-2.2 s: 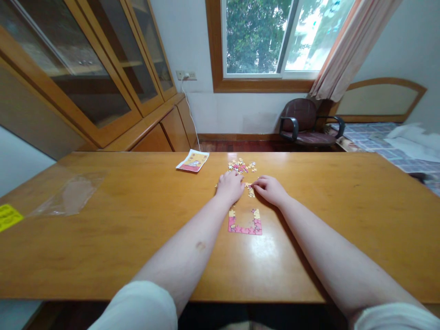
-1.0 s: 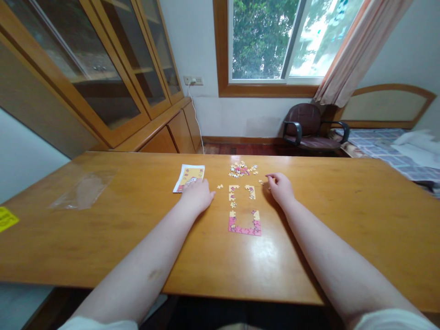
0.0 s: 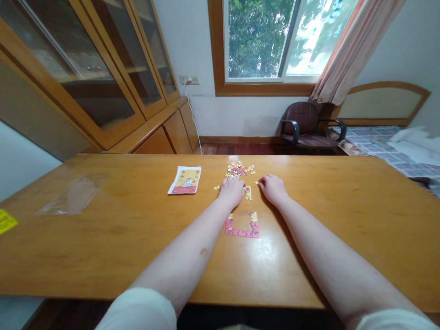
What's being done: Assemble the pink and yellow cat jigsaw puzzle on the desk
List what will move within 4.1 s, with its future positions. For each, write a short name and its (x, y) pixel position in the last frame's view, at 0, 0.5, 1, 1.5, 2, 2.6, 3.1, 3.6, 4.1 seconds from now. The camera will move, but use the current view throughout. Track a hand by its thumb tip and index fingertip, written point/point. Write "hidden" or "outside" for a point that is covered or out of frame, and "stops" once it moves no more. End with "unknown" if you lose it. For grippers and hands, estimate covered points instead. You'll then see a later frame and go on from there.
yellow jigsaw piece: (258, 182) (253, 184) (249, 189) stops
right hand: (259, 183)/(259, 184) (255, 184)/(255, 185) (253, 188)/(253, 190) (250, 189)/(249, 190) (247, 190)/(250, 186) (250, 190)/(251, 187) (249, 192)/(251, 191) stops

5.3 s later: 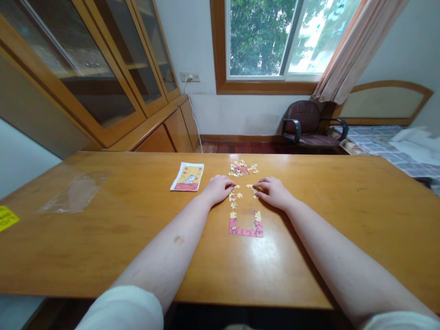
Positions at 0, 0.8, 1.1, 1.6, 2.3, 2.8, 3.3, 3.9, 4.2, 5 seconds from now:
left hand: (233, 187)/(236, 187) (233, 187)/(235, 187) (234, 187)/(236, 187) (239, 192)/(241, 193) (238, 193)/(245, 193) (238, 189)/(242, 189) (228, 179)/(232, 179) (228, 200)/(231, 201) (230, 208)/(236, 208) (226, 202)/(229, 197)
right hand: (256, 192)/(253, 188) (272, 185)/(272, 186) (271, 186)/(271, 187) (260, 188)/(258, 188) (260, 187)/(257, 187) (258, 189)/(255, 188) (245, 201)/(244, 200) stops

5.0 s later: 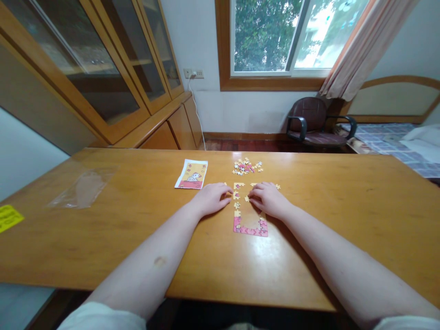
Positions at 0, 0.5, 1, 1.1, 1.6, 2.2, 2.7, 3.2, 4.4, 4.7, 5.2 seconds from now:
left hand: (230, 200)/(232, 195) (234, 198)/(234, 195) (230, 195)/(234, 193) (230, 194)/(233, 193) (231, 195)/(232, 197) (231, 198)/(235, 197) (220, 187)/(220, 187) (224, 189)/(226, 186) (235, 199)/(239, 188) (233, 196)/(239, 197) (233, 197)/(239, 196)
right hand: (250, 200)/(250, 199) (249, 199)/(249, 199) (264, 185)/(260, 186) (265, 184)/(261, 186) (265, 185)/(261, 186) (257, 190)/(257, 191) (258, 190)/(257, 191) (257, 189)/(257, 191) (259, 189)/(259, 188) (259, 188)/(257, 188) (255, 192)/(255, 193)

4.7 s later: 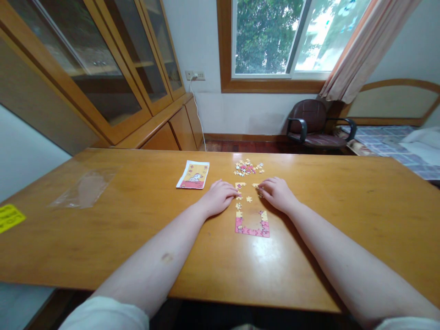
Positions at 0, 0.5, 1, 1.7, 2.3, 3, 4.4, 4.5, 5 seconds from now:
left hand: (234, 197)/(241, 198) (235, 197)/(241, 197) (238, 197)/(235, 192) (237, 196)/(235, 192) (236, 194)/(235, 190) (235, 194)/(234, 191) (235, 193)/(237, 191) (236, 195)/(239, 194) (236, 198)/(240, 197)
right hand: (260, 189)/(259, 189) (257, 193)/(256, 194) (244, 206)/(243, 192) (243, 209)/(240, 193) (243, 207)/(241, 191) (244, 207)/(241, 190) (247, 196)/(245, 184) (249, 194)/(248, 182) (252, 192)/(250, 184)

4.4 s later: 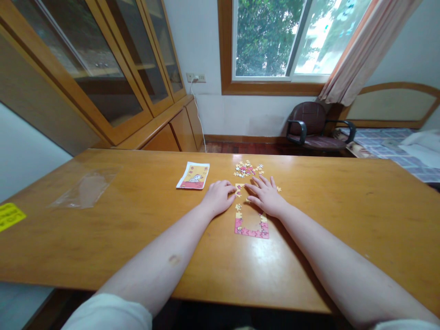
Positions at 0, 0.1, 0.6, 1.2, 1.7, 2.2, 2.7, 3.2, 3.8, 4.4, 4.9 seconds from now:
yellow jigsaw piece: (278, 189) (278, 189) (278, 189) (278, 189) (278, 189) (278, 189) (278, 189) (278, 189) (275, 185) (260, 189) (243, 210)
left hand: (235, 194)/(237, 192) (235, 196)/(238, 195) (235, 199)/(239, 199) (237, 207)/(236, 205) (236, 205)/(236, 204) (233, 200)/(232, 201) (233, 200)/(232, 201) (233, 200)/(232, 201) (233, 199)/(233, 200) (226, 190)/(226, 191) (228, 193)/(229, 192)
right hand: (247, 197)/(245, 185) (249, 195)/(247, 184) (252, 193)/(250, 185) (252, 194)/(249, 187) (256, 190)/(253, 188) (255, 197)/(248, 197) (267, 186)/(263, 185) (288, 182)/(285, 181) (277, 189)/(275, 184) (263, 191)/(258, 189) (246, 215)/(241, 210)

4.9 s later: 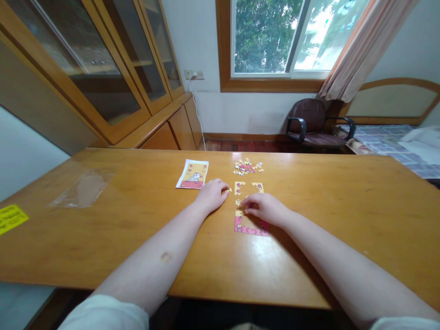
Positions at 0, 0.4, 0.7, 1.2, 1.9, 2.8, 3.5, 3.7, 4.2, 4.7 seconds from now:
pink U-shaped assembled puzzle section: (252, 230) (252, 230) (252, 230) (251, 230) (250, 230) (250, 229) (251, 229) (251, 228) (252, 223) (252, 221)
yellow jigsaw piece: (248, 198) (248, 198) (248, 198) (248, 198) (247, 198) (260, 200) (259, 205) (260, 205) (261, 200) (261, 198)
left hand: (228, 192)/(229, 190) (228, 192)/(228, 191) (239, 210)/(238, 207) (238, 226)/(237, 212) (237, 199)/(234, 199) (273, 261)/(266, 222) (273, 261)/(266, 222) (273, 258)/(267, 221) (272, 249)/(268, 215) (270, 245)/(268, 213)
right hand: (246, 213)/(241, 208) (249, 205)/(245, 202) (268, 222)/(268, 208) (269, 236)/(263, 210) (252, 203)/(245, 202) (262, 202)/(262, 203) (264, 205)/(260, 204) (264, 205)/(261, 204) (265, 200)/(262, 199) (266, 198)/(264, 197)

